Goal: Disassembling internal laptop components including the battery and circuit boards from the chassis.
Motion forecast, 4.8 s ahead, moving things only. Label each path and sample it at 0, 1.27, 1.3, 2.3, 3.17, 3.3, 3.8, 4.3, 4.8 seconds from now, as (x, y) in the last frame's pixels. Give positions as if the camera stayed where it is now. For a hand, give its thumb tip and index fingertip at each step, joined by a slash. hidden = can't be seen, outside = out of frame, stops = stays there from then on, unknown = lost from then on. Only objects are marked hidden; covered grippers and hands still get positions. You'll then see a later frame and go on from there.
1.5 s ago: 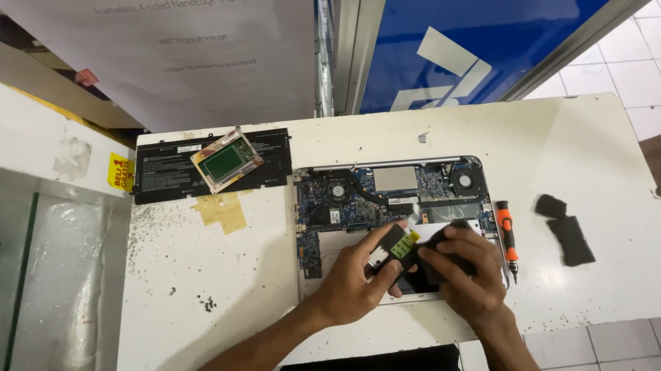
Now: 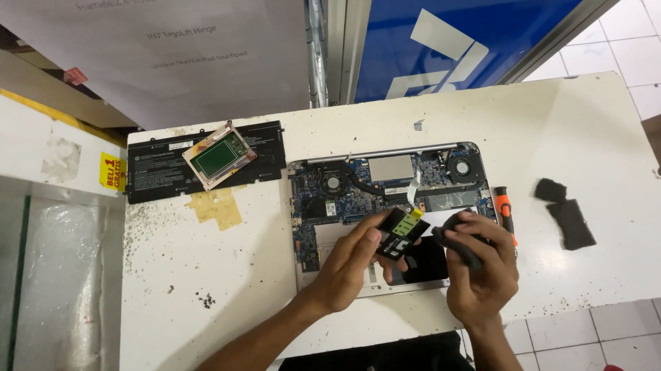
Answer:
small black module with white ribbon cable: (401, 233) (375, 233) (376, 233) (389, 244) (392, 262) (397, 255) (324, 201) (286, 185) (221, 202)
large black foam pad: (460, 243) (416, 263) (409, 263) (436, 265) (416, 252) (472, 241) (455, 246) (389, 323) (391, 279)
left hand: (377, 233)/(404, 212) (384, 249)/(371, 206) (385, 252)/(373, 207) (399, 254)/(387, 217) (402, 268)/(398, 227) (402, 271)/(397, 226) (354, 211)/(311, 172) (323, 188)/(270, 150) (263, 198)/(185, 159)
right hand: (456, 244)/(453, 235) (406, 269)/(404, 254) (395, 275)/(390, 258) (430, 254)/(427, 246) (423, 235)/(418, 229) (471, 222)/(476, 226) (461, 260)/(459, 233) (397, 328)/(385, 313) (398, 290)/(389, 285)

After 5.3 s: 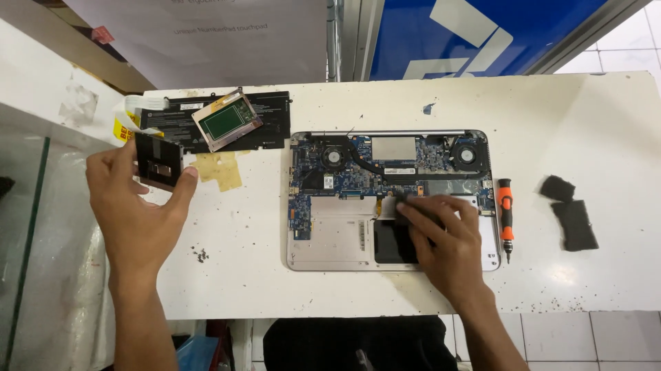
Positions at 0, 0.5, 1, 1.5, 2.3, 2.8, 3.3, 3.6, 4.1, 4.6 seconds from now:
small black module with white ribbon cable: (158, 162) (172, 161) (180, 175) (146, 126) hidden hidden hidden (159, 124) stops
large black foam pad: (403, 209) (347, 227) (382, 269) (422, 259) (466, 258) (500, 262) (534, 252) (468, 231) (468, 224) (468, 253)
left hand: (191, 173)/(159, 150) (198, 175)/(152, 132) (175, 196)/(184, 154) (163, 127)/(124, 110) (232, 155)/(215, 87) (210, 152)/(213, 93) (232, 152)/(230, 95) (336, 170)/(352, 132) (406, 213)/(431, 198) (445, 257)/(465, 234)
right hand: (411, 218)/(402, 205) (350, 241)/(336, 226) (375, 270)/(369, 252) (421, 254)/(419, 239) (472, 250)/(475, 234) (510, 254)/(512, 241) (549, 250)/(554, 238) (467, 246)/(465, 228) (467, 233)/(457, 223) (467, 257)/(462, 245)

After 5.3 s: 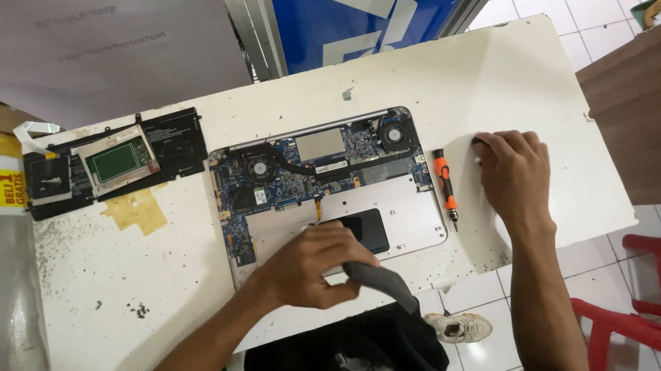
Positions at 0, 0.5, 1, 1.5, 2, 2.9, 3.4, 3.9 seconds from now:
large black foam pad: (382, 282) (251, 192) (242, 189) (239, 188) (240, 188) (227, 188) (216, 186) (209, 185)
small black foam scrap: (479, 144) (386, 212) (326, 245) (302, 245) (271, 298) (248, 311) (235, 318) (228, 298)
left hand: (363, 281)/(376, 269) (260, 200)/(263, 193) (247, 195)/(250, 193) (245, 196)/(242, 189) (244, 196)/(242, 191) (227, 195)/(230, 196) (218, 198)/(221, 193) (212, 197)/(216, 191)
right hand: (488, 148)/(478, 139) (392, 218)/(378, 211) (332, 248)/(321, 250) (304, 253)/(294, 245) (270, 306)/(262, 297) (238, 267)/(236, 270) (233, 320)/(230, 324) (235, 312)/(233, 312)

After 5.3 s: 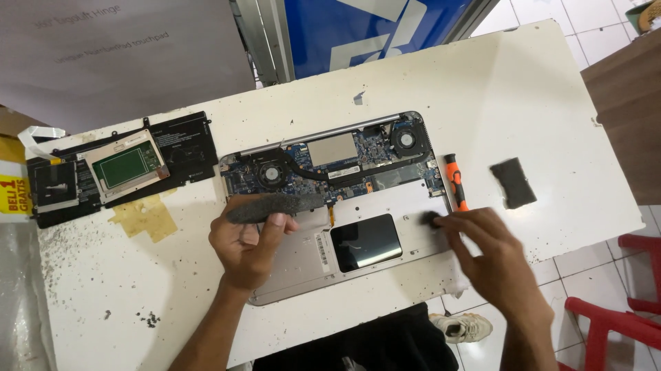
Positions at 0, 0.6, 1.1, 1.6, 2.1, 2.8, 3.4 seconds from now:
large black foam pad: (273, 207) (285, 246) (350, 266) (410, 288) (511, 199) (500, 122) (483, 122)
small black foam scrap: (431, 220) (490, 188) (490, 188) (490, 188) (490, 188) (490, 188) hidden
orange and black screwdriver: (456, 187) (457, 184) (512, 192) (532, 191) (589, 218) (589, 219) (528, 182)
left hand: (282, 216)/(279, 207) (268, 234)/(296, 231) (332, 269)/(320, 269) (404, 296)/(400, 282) (505, 189)/(515, 181) (495, 113)/(493, 107) (430, 192)/(442, 173)
right hand: (444, 238)/(438, 223) (457, 211)/(465, 198) (482, 203)/(514, 174) (509, 188)/(579, 181) (576, 210)/(637, 230) (578, 206)/(634, 231) (491, 180)/(585, 172)

